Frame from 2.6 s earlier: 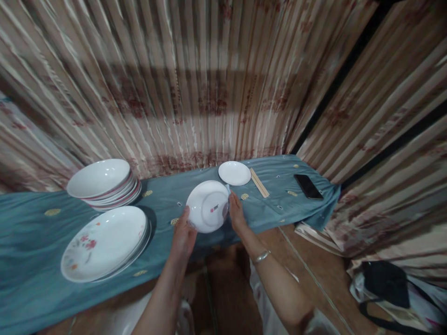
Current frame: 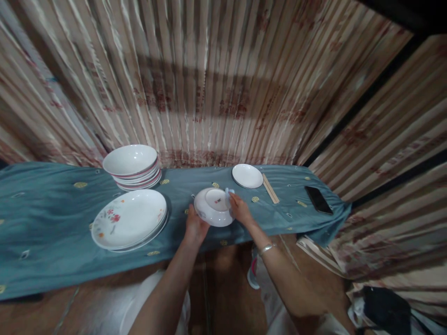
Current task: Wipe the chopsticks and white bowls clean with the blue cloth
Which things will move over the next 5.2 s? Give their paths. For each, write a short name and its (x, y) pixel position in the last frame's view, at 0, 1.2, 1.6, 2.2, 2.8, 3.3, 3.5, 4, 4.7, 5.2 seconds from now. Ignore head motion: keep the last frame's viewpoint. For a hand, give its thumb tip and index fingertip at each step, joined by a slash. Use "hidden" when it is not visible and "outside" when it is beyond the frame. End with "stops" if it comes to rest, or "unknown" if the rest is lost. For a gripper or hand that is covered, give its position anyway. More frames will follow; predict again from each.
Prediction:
light blue cloth: (229, 196) (211, 199) (226, 201) (201, 208) (197, 197) (212, 191) (221, 195) (238, 201) (233, 223) (214, 222)
right hand: (231, 198)/(227, 193) (216, 202)/(212, 195) (227, 209)/(224, 202) (206, 219)/(201, 210) (198, 203)/(198, 199) (212, 192)/(212, 190) (221, 193)/(220, 190) (237, 205)/(237, 199) (223, 235)/(234, 219) (217, 244)/(212, 227)

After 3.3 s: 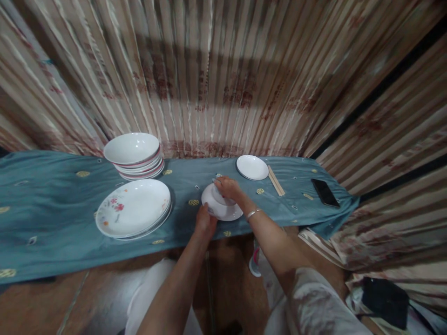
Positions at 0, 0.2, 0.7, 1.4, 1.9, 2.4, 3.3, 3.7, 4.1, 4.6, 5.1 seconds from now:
light blue cloth: (216, 182) (225, 186) (242, 192) (238, 215) (218, 213) (209, 209) (198, 191) (207, 183) (223, 183) (234, 187) (243, 197)
right hand: (216, 183)/(216, 182) (225, 184)/(224, 181) (242, 197)/(241, 190) (227, 226)/(238, 210) (221, 234)/(216, 218) (215, 224)/(207, 215) (201, 197)/(202, 196) (209, 185)/(210, 187) (222, 183)/(223, 182) (236, 185)/(233, 184) (243, 201)/(242, 194)

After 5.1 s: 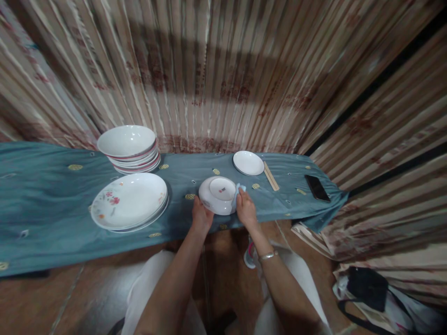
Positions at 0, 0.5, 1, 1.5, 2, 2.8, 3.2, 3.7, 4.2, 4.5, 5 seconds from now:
light blue cloth: (239, 192) (235, 204) (215, 205) (207, 194) (210, 185) (229, 180) (233, 189) (226, 195) (214, 191) (214, 185) (225, 185)
right hand: (239, 196)/(238, 189) (229, 215)/(235, 200) (217, 224)/(212, 208) (210, 207)/(204, 197) (209, 193)/(208, 183) (227, 190)/(226, 181) (232, 196)/(231, 188) (226, 206)/(223, 196) (213, 200)/(212, 190) (212, 193)/(213, 183) (222, 193)/(225, 184)

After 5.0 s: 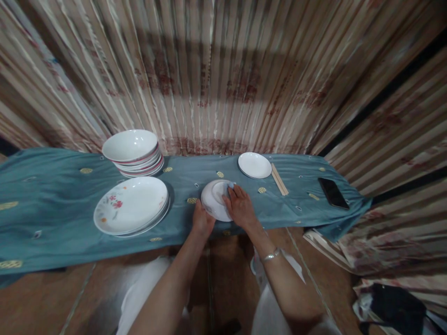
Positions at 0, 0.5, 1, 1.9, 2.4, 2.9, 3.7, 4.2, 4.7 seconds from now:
white floral shallow bowl: (221, 200) (224, 198) (227, 197) (229, 197) (230, 196) (236, 190) (255, 185) (254, 184) (258, 186)
light blue cloth: (228, 189) (230, 199) (223, 204) (229, 197) (229, 198) (251, 190) hidden hidden hidden
left hand: (200, 198)/(211, 190) (202, 196)/(212, 188) (203, 195)/(215, 186) (207, 191)/(217, 183) (209, 191)/(219, 183) (220, 189)/(228, 190) (234, 196)/(231, 194) (249, 194)/(243, 187) (250, 198)/(244, 188)
right hand: (224, 197)/(228, 188) (225, 214)/(228, 198) (228, 221)/(222, 205) (233, 212)/(227, 197) (234, 211)/(227, 197) (252, 202)/(251, 185) (273, 192)/(270, 198) (266, 194)/(262, 197) unknown

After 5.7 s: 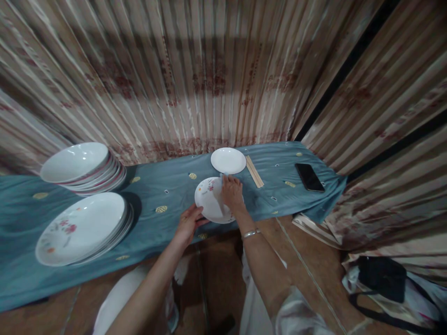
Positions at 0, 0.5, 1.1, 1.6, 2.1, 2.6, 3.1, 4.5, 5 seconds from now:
white floral shallow bowl: (217, 200) (219, 200) (219, 198) (218, 200) (218, 200) (218, 200) (219, 192) (225, 160) (226, 161)
light blue cloth: (225, 178) (196, 185) (200, 211) (220, 229) (238, 208) (242, 196) (252, 199) (229, 183) (231, 182)
left hand: (205, 208)/(205, 201) (203, 209)/(204, 204) (200, 207)/(203, 207) (203, 207)/(203, 206) (201, 206)/(200, 201) (202, 206)/(200, 202) (205, 200)/(201, 198) (216, 166)/(213, 164) unknown
right hand: (225, 185)/(223, 176) (202, 192)/(193, 185) (202, 209)/(191, 213) (220, 220)/(218, 229) (243, 202)/(236, 207) (246, 191)/(238, 188) (250, 186)/(248, 194) (233, 176)/(230, 174) (233, 174)/(236, 170)

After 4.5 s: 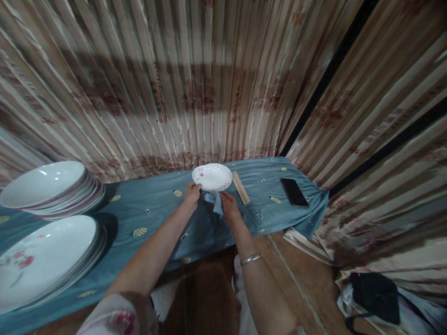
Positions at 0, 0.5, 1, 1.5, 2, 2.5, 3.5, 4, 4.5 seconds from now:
white floral shallow bowl: (43, 261) (43, 261) (43, 261) (43, 261) (45, 262) (43, 265) (34, 264) (100, 256) (169, 219)
light blue cloth: (215, 201) (217, 200) (203, 209) (147, 254) (101, 259) (92, 265) (76, 270) (147, 268) (207, 219)
right hand: (218, 194)/(216, 191) (219, 192)/(223, 187) (203, 201)/(202, 197) (138, 240)/(137, 239) (88, 245)/(87, 230) (83, 248)/(78, 234) (71, 253)/(72, 237) (142, 246)/(140, 234) (208, 205)/(207, 202)

